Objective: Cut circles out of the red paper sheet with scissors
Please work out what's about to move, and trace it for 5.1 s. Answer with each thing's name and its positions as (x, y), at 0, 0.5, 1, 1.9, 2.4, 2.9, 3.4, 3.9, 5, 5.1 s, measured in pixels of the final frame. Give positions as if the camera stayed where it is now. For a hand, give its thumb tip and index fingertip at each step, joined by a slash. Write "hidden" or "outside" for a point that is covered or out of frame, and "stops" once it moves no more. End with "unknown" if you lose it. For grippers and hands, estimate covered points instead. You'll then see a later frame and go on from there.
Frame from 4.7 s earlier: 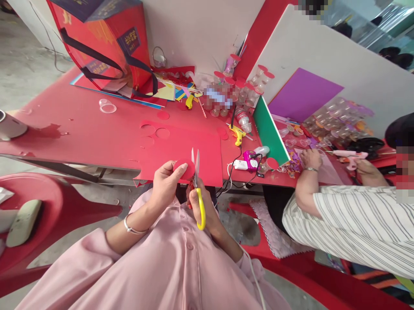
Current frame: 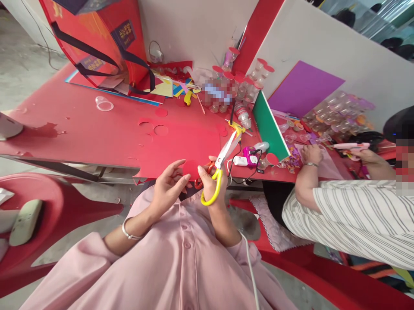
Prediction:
scissors with yellow and red handles: hidden (213, 166) (207, 175) (193, 183) (209, 165) (210, 165) (211, 165) (210, 163) (198, 175) (197, 177)
red paper circle: (191, 171) (189, 175) (173, 164) (179, 170) (188, 173) (186, 174) (188, 173) (187, 173) (178, 171) (177, 169)
left hand: (191, 176)/(187, 163) (187, 171)/(182, 177) (177, 162)/(166, 169) (179, 165)/(175, 171) (188, 172)/(184, 172) (187, 176)/(189, 166) (188, 175)/(185, 165) (183, 171)/(179, 168) (179, 164)/(171, 169) (179, 164)/(170, 170)

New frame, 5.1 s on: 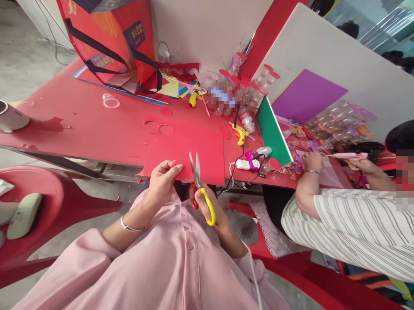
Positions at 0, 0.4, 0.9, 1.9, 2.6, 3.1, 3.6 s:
scissors with yellow and red handles: (201, 179) (197, 185) (195, 186) (206, 177) (204, 176) (197, 186) (198, 185)
left hand: (185, 165)/(175, 170) (188, 167)/(175, 172) (184, 168)/(172, 172) (187, 171)/(179, 173) (186, 167)/(181, 169) (189, 171)/(179, 174) (190, 172)/(181, 173)

